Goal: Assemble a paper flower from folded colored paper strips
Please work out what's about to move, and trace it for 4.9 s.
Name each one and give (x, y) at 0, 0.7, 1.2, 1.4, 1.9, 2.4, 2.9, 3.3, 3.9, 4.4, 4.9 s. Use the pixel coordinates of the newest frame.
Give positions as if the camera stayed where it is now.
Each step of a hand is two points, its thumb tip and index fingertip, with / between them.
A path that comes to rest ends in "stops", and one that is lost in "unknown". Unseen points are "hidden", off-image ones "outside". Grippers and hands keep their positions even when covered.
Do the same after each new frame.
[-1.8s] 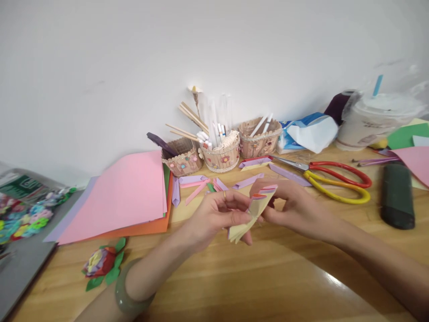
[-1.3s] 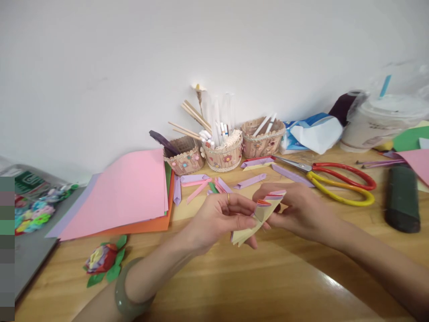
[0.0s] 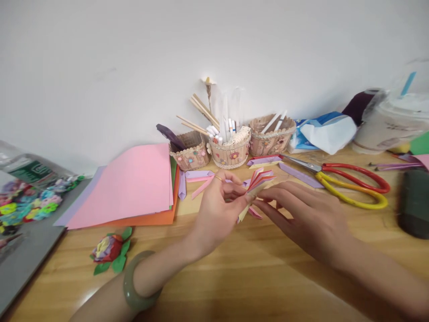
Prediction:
bundle of folded yellow, red and purple paper petals: (251, 194) (256, 199) (259, 198) (257, 201) (255, 197) (253, 198) (252, 207) (254, 208) (257, 199) (259, 197) (255, 191)
left hand: (258, 194)/(244, 188) (260, 200)/(271, 188) (262, 199)/(265, 189) (260, 197)/(250, 187) (259, 194)/(259, 183) (258, 192)/(252, 191) (260, 204)/(254, 195) (260, 203)/(255, 198) (264, 206)/(250, 182) (235, 184)/(246, 188) (246, 176)/(253, 195)
right hand: (258, 203)/(260, 201) (266, 208)/(265, 220) (269, 200)/(274, 213) (266, 205)/(271, 208) (269, 200)/(270, 200) (269, 197)/(268, 206) (285, 219)/(258, 215) (280, 214)/(262, 212) (267, 199)/(266, 207) (263, 191)/(265, 203) (265, 193)/(262, 198)

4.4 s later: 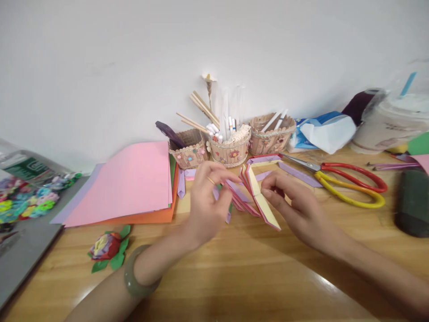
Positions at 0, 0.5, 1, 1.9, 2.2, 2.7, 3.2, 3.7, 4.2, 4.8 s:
bundle of folded yellow, red and purple paper petals: (259, 195) (254, 190) (252, 196) (259, 188) (253, 194) (253, 194) (253, 193) (248, 188) (248, 190) (243, 195)
left hand: (234, 182)/(246, 186) (246, 174)/(253, 193) (259, 202)/(252, 185) (250, 183)/(254, 191) (260, 199)/(247, 188) (238, 180)/(243, 188) (249, 193)/(256, 195) (252, 193)/(244, 173) (254, 202)/(247, 161) (266, 215)/(245, 160)
right hand: (263, 189)/(265, 201) (264, 192)/(262, 196) (263, 193)/(260, 197) (265, 193)/(261, 198) (262, 192)/(263, 201) (260, 191)/(263, 203) (259, 189)/(262, 202) (260, 189)/(256, 186) (249, 220)/(252, 163) (258, 202)/(248, 195)

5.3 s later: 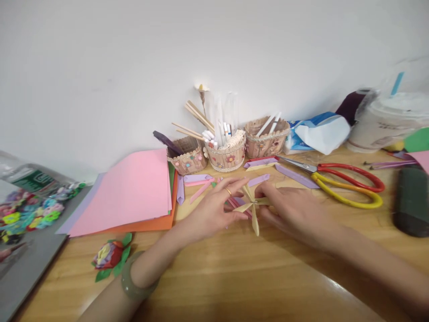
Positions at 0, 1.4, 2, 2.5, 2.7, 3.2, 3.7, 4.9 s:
bundle of folded yellow, red and purple paper petals: (253, 204) (248, 202) (244, 201) (249, 203) (251, 205) (252, 204) (250, 207) (250, 210)
left hand: (247, 216)/(254, 179) (243, 205)/(247, 204) (241, 203)/(241, 201) (244, 207)/(247, 208) (246, 209)/(250, 208) (247, 208)/(251, 205) (250, 208)/(247, 202) (252, 206)/(246, 200)
right hand: (261, 203)/(260, 200) (255, 203)/(245, 204) (256, 204)/(245, 194) (259, 202)/(250, 202) (260, 204)/(254, 207) (260, 192)/(250, 190) (251, 202)/(249, 201) (251, 202)/(257, 206)

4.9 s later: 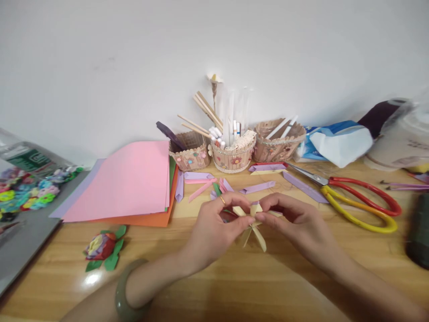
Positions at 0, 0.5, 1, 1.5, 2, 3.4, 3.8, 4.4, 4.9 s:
bundle of folded yellow, red and purple paper petals: (253, 222) (251, 239) (258, 238) (253, 236) (252, 230) (251, 221) (251, 216) (251, 212) (247, 207)
left hand: (255, 218)/(250, 210) (243, 198)/(244, 216) (256, 218)/(249, 213) (254, 222)/(246, 216) (251, 216)/(246, 215) (244, 214)/(251, 213) (248, 215)/(256, 208) (245, 206)/(245, 209) (233, 201)/(242, 208)
right hand: (255, 214)/(261, 218) (251, 219)/(260, 224) (253, 218)/(261, 217) (253, 215)/(258, 218) (256, 214)/(258, 217) (265, 215)/(261, 215) (262, 219)/(255, 220) (263, 212)/(258, 215) (263, 210)/(255, 208)

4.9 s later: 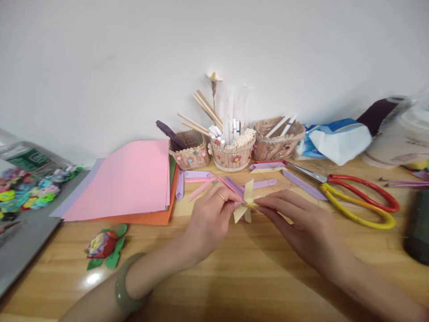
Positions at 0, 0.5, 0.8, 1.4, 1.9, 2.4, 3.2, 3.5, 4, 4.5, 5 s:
bundle of folded yellow, red and purple paper petals: (247, 205) (248, 205) (253, 208) (258, 223) (254, 219) (253, 220) (252, 223) (251, 222) (251, 221) (252, 223) (255, 221)
left hand: (233, 199)/(242, 205) (233, 199)/(237, 202) (239, 199)/(239, 203) (248, 208)/(251, 212) (251, 212)/(257, 203) (250, 213)/(258, 212) (253, 215)/(250, 214) (246, 213)/(250, 218) (250, 212)/(244, 211) (245, 216)/(246, 218) (254, 210)/(250, 202)
right hand: (262, 207)/(255, 206) (266, 219)/(254, 217) (269, 194)/(260, 193) (259, 206)/(254, 212) (257, 208)/(251, 204) (261, 212)/(265, 219) (258, 213)/(256, 216) (262, 215)/(257, 216) (257, 212)/(254, 217) (260, 214)/(253, 213) (268, 212)/(258, 211)

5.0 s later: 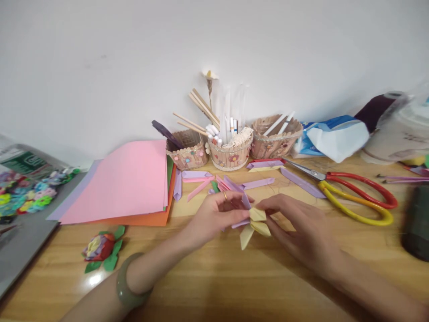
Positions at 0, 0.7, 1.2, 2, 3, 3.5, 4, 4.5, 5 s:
bundle of folded yellow, red and purple paper petals: (253, 220) (247, 207) (242, 206) (246, 210) (244, 209) (243, 207) (244, 211) (247, 203) (244, 209)
left hand: (252, 209)/(248, 201) (247, 204)/(244, 206) (239, 199)/(241, 201) (247, 228)/(250, 228) (250, 243)/(246, 242) (250, 241)/(249, 237) (250, 242)/(247, 238) (242, 228)/(244, 232) (236, 206)/(242, 211)
right hand: (266, 211)/(256, 210) (260, 204)/(254, 201) (265, 206)/(255, 204) (261, 218)/(252, 212) (256, 215)/(254, 222) (255, 212)/(254, 218) (254, 210)/(255, 225) (257, 208)/(260, 223) (257, 211)/(247, 208)

